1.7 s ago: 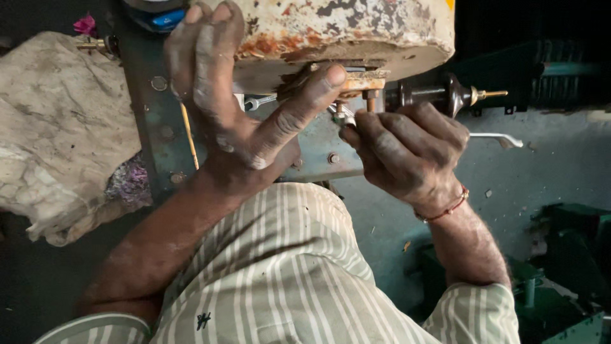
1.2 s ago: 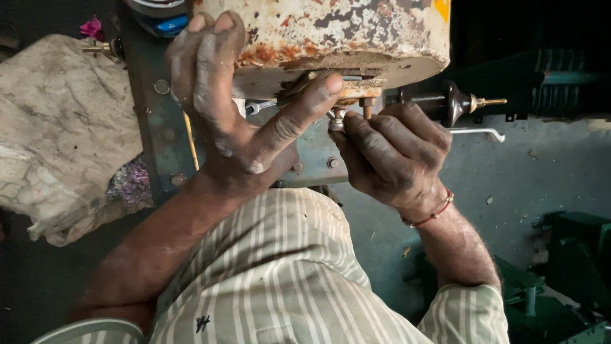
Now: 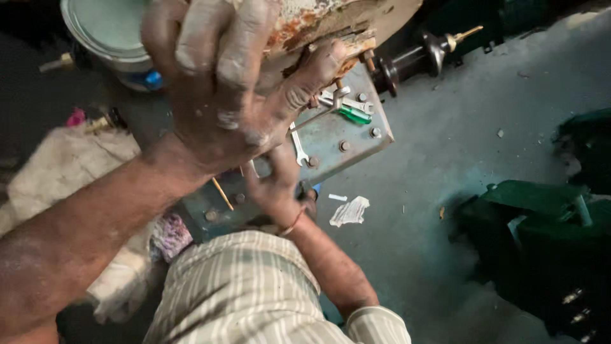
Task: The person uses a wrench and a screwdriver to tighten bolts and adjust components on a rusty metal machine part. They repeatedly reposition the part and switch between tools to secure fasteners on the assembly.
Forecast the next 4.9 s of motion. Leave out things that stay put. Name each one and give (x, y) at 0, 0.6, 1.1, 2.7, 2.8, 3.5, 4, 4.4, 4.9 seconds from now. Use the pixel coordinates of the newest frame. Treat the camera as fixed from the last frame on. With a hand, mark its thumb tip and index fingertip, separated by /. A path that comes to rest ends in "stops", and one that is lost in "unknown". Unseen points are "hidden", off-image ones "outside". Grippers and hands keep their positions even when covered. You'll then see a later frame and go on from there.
long offset ring spanner: (299, 126) (424, 88) (291, 119) (349, 105) (309, 116) (381, 83) (247, 149) (398, 77) (250, 144)
left hand: (297, 88)/(299, 36) (276, 77)/(297, 56) (272, 78)/(298, 46) (280, 84)/(308, 49) (280, 74)/(309, 47) (274, 81)/(298, 53) (285, 87)/(301, 58) (273, 74)/(302, 54) (286, 87)/(308, 57)
right hand: (242, 151)/(257, 146) (531, 96)/(515, 80) (257, 149)/(267, 141) (363, 104)/(361, 104) (257, 141)/(265, 138) (422, 72)/(439, 56) (207, 178)/(199, 186) (442, 67)/(470, 50) (196, 183)/(204, 191)

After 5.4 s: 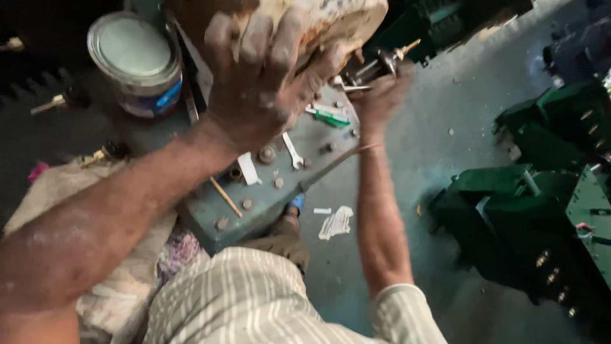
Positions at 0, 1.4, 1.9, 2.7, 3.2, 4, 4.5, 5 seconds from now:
long offset ring spanner: (361, 88) (415, 39) (299, 165) (437, 183) (386, 174) (378, 90) (387, 62) (309, 111)
left hand: (303, 74)/(327, 49) (297, 78)/(311, 54) (298, 89)/(318, 56) (290, 93)/(315, 62) (286, 93)/(309, 61) (271, 108)/(305, 69) (270, 108)/(303, 68) (283, 101)/(319, 67)
right hand: (388, 72)/(384, 67) (458, 4)/outside (262, 194)/(266, 191) (388, 248)/(392, 210) (354, 191)/(338, 167) (387, 95)/(397, 83) (403, 65)/(433, 57) (307, 117)/(294, 121)

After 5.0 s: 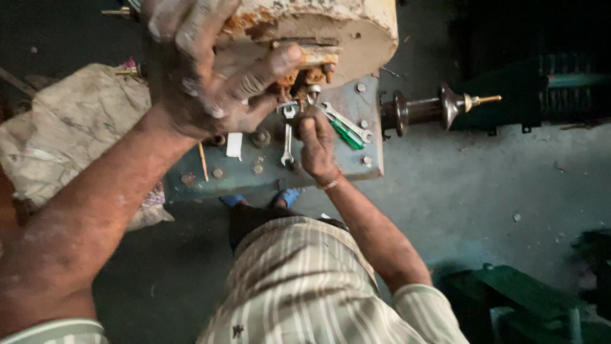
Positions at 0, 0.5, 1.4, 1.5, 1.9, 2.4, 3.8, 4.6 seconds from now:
long offset ring spanner: (314, 110) (313, 110) (314, 111) (315, 112) (323, 133) (410, 96) (334, 143) (405, 115)
left hand: (262, 89)/(287, 63) (257, 90)/(285, 65) (262, 96)/(292, 69) (260, 93)/(292, 70) (266, 95)/(296, 65) (258, 92)/(277, 69) (258, 94)/(288, 72) (257, 105)/(274, 77)
right hand: (307, 116)/(296, 115) (310, 117)/(302, 113) (316, 118)/(311, 110) (310, 125)/(309, 114) (313, 144)/(311, 143) (368, 93)/(359, 90) (315, 144)/(324, 141) (351, 111)/(366, 121)

